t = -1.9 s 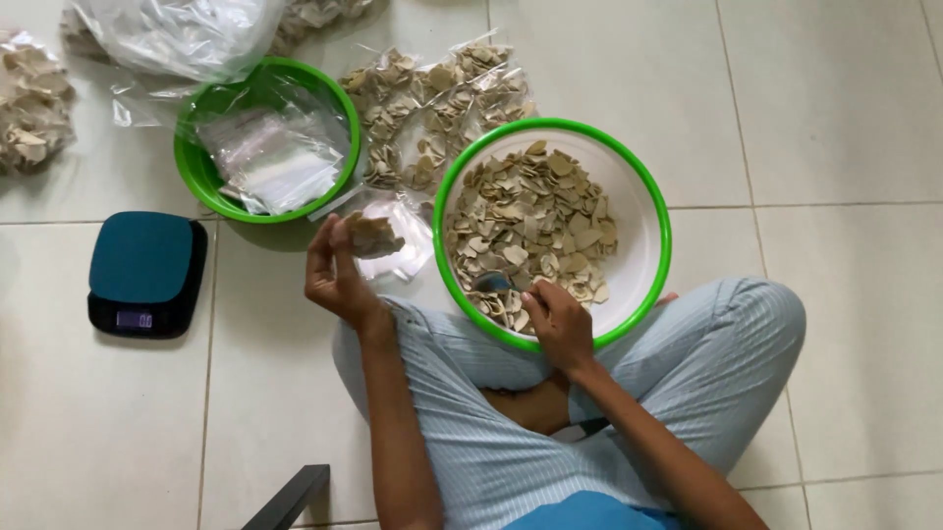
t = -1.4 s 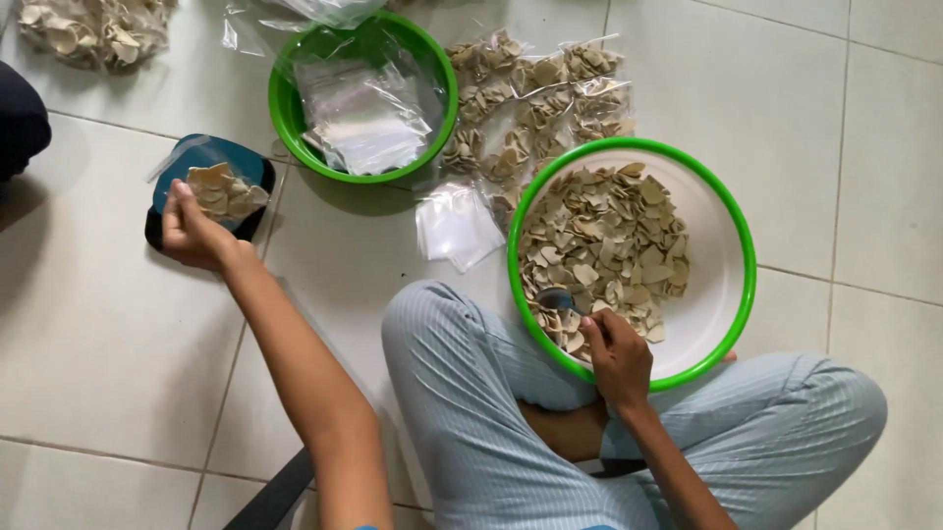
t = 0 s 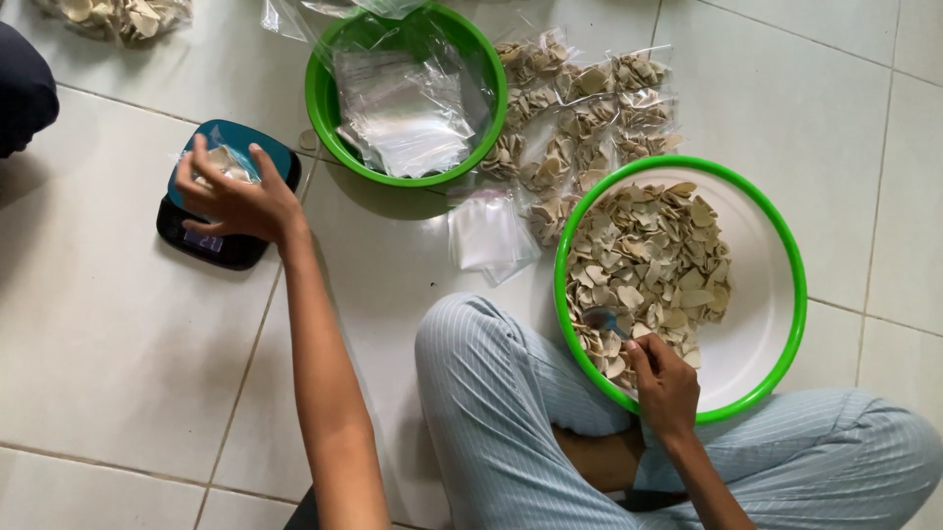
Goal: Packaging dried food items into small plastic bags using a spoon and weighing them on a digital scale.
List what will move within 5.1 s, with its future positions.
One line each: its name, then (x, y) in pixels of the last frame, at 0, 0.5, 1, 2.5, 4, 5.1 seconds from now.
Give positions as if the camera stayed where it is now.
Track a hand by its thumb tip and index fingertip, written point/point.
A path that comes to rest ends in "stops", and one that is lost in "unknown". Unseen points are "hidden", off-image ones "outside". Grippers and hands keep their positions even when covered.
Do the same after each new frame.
metal spoon: (613, 325) (615, 325) (642, 299) hidden (799, 308) (646, 336)
small plastic bag of dried chips: (222, 165) (222, 171) (254, 166) (610, 340) (687, 327) (192, 182)
left hand: (248, 145)/(205, 142) (249, 192)/(208, 184) (284, 163)/(222, 176) (629, 352)/(586, 317) (699, 342)/(668, 286) (219, 185)/(165, 187)
right hand: (632, 344)/(630, 360) (633, 344)/(631, 358) (662, 333)/(656, 310) (671, 336)/(660, 329) (844, 336)/(812, 314) (680, 358)/(668, 347)

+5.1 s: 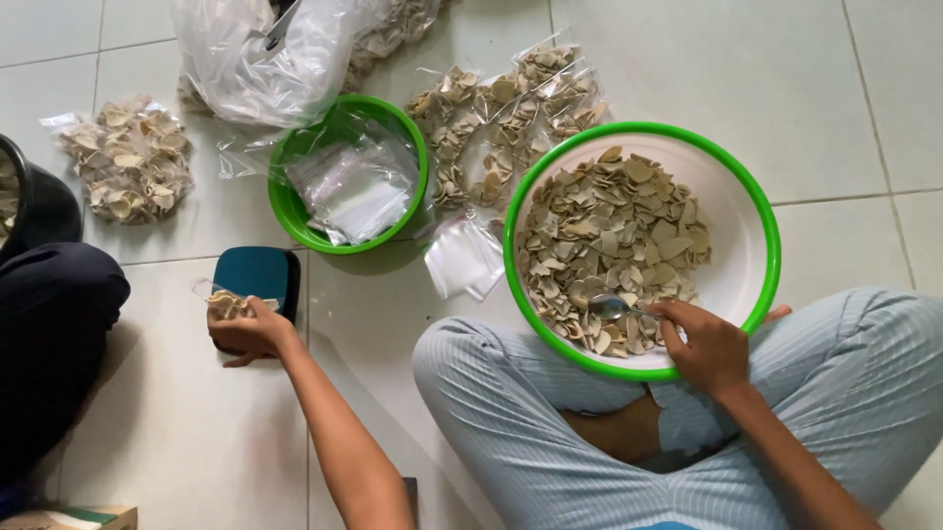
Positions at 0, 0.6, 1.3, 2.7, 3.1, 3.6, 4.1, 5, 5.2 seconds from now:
metal spoon: (625, 308) (630, 311) (630, 309) (630, 309) (636, 313) (636, 320) (638, 325) (646, 312) (649, 316)
small plastic bag of dried chips: (228, 306) (239, 288) (244, 283) (253, 225) (551, 63) (696, 99) (677, 115) stops
left hand: (247, 301)/(212, 317) (258, 284)/(216, 293) (266, 269)/(209, 273) (242, 242)/(238, 230) (536, 66)/(532, 54) (683, 93)/(687, 86) (696, 92)/(677, 66) (454, 259)/(458, 255) (450, 261)/(453, 261)
right hand: (663, 319)/(650, 311) (663, 317)/(655, 311) (671, 319)/(654, 309) (671, 320)/(653, 310) (674, 323)/(655, 309) (666, 332)/(655, 316) (665, 337)/(657, 323) (692, 328)/(674, 320) (692, 331)/(676, 323)

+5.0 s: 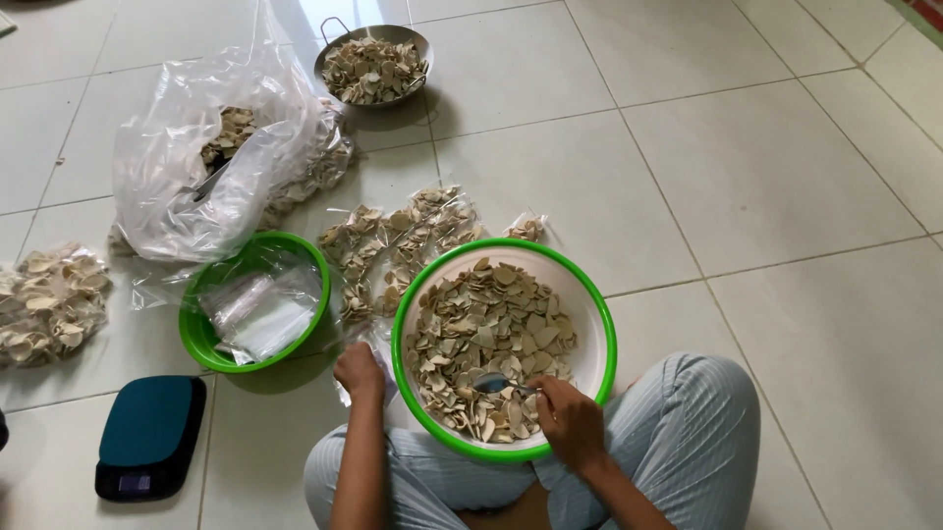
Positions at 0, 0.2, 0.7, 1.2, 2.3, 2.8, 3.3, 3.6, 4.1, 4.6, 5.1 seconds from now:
metal spoon: (507, 384) (509, 387) (535, 371) (584, 332) (594, 336) (612, 341) (571, 349) (546, 366) (578, 354) (574, 359) (575, 373)
small clear plastic bag: hidden (364, 367) (358, 343) (524, 400) (535, 406) (544, 391) (534, 413) (527, 417) (520, 406) (522, 416) (511, 416)
left hand: (361, 362)/(365, 358) (355, 364)/(358, 364) (375, 337)/(363, 351) (517, 414)/(521, 394) (555, 437)/(534, 382) (511, 403)/(523, 383) (525, 406)/(528, 401) (534, 421)/(522, 410) (505, 405)/(501, 395) (502, 420)/(492, 420) (493, 420)/(486, 411)
right hand: (544, 394)/(531, 389) (544, 396)/(532, 392) (554, 385)/(552, 398) (531, 394)/(543, 382) (544, 387)/(559, 384) (586, 368)/(581, 391) (543, 402)/(534, 375) (532, 423)/(519, 390) (544, 406)/(543, 395) (543, 420)/(540, 407) (547, 422)/(538, 425)

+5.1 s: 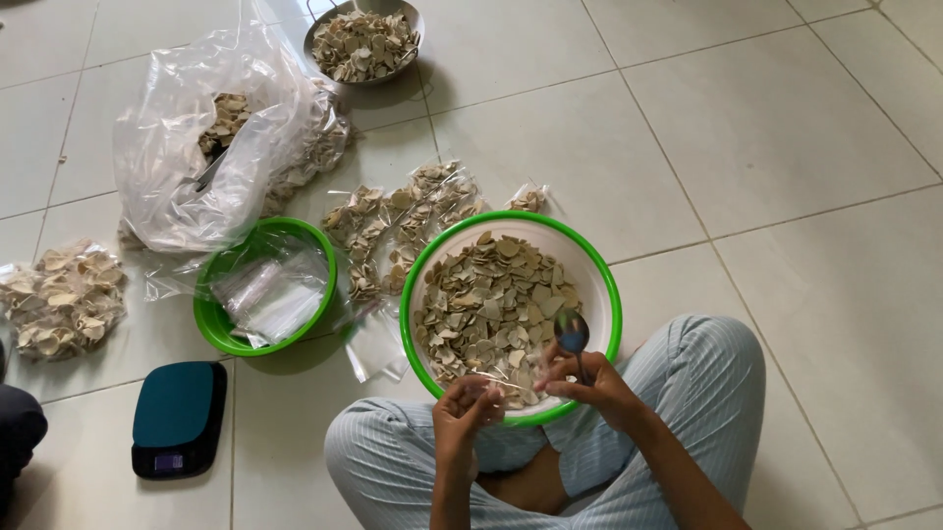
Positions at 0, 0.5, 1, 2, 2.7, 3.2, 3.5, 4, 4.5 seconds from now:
metal spoon: (575, 343) (536, 368) (543, 361) (531, 381) (519, 386) (536, 379) (537, 336) (537, 295) hidden
small clear plastic bag: (514, 387) (511, 376) (532, 385) (501, 380) (497, 368) (477, 365) (427, 353) (429, 354) (438, 350)
left hand: (498, 392)/(491, 383) (494, 377)/(487, 347) (528, 387)/(521, 373) (479, 384)/(494, 368) (472, 350)/(485, 353) (430, 360)/(449, 361) (388, 356)/(401, 369) (395, 352)/(406, 366) (404, 347)/(417, 361)
right hand: (549, 391)/(541, 394) (537, 387)/(542, 377) (549, 396)/(543, 372) (543, 411)/(515, 379) (540, 406)/(505, 384) (546, 392)/(530, 386) (558, 333)/(564, 342) (554, 308)/(556, 308) (533, 329)/(536, 330)

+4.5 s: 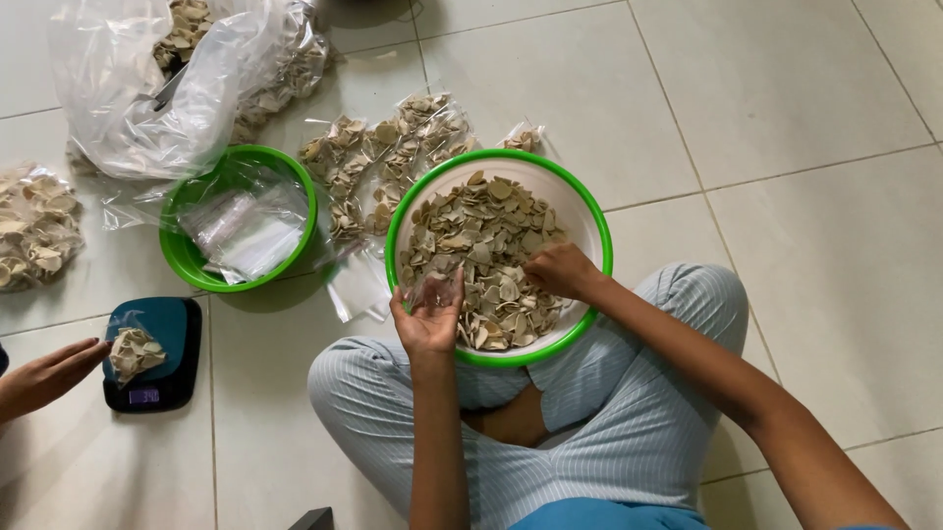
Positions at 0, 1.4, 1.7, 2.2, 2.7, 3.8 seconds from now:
metal spoon: hidden (508, 235) (508, 237) (483, 244) hidden (503, 236)
small clear plastic bag: (435, 290) (458, 282) (466, 281) (484, 275) (454, 284) (469, 284)
left hand: (399, 286)/(413, 301) (421, 276)/(432, 290) (431, 273)/(441, 284) (446, 269)/(463, 277) (413, 286)/(436, 281) (432, 285)/(448, 286)
right hand: (530, 273)/(533, 274) (517, 233)/(516, 233) (518, 234)/(518, 233) (513, 231)/(517, 235) (566, 267)/(567, 267) (525, 231)/(525, 225)

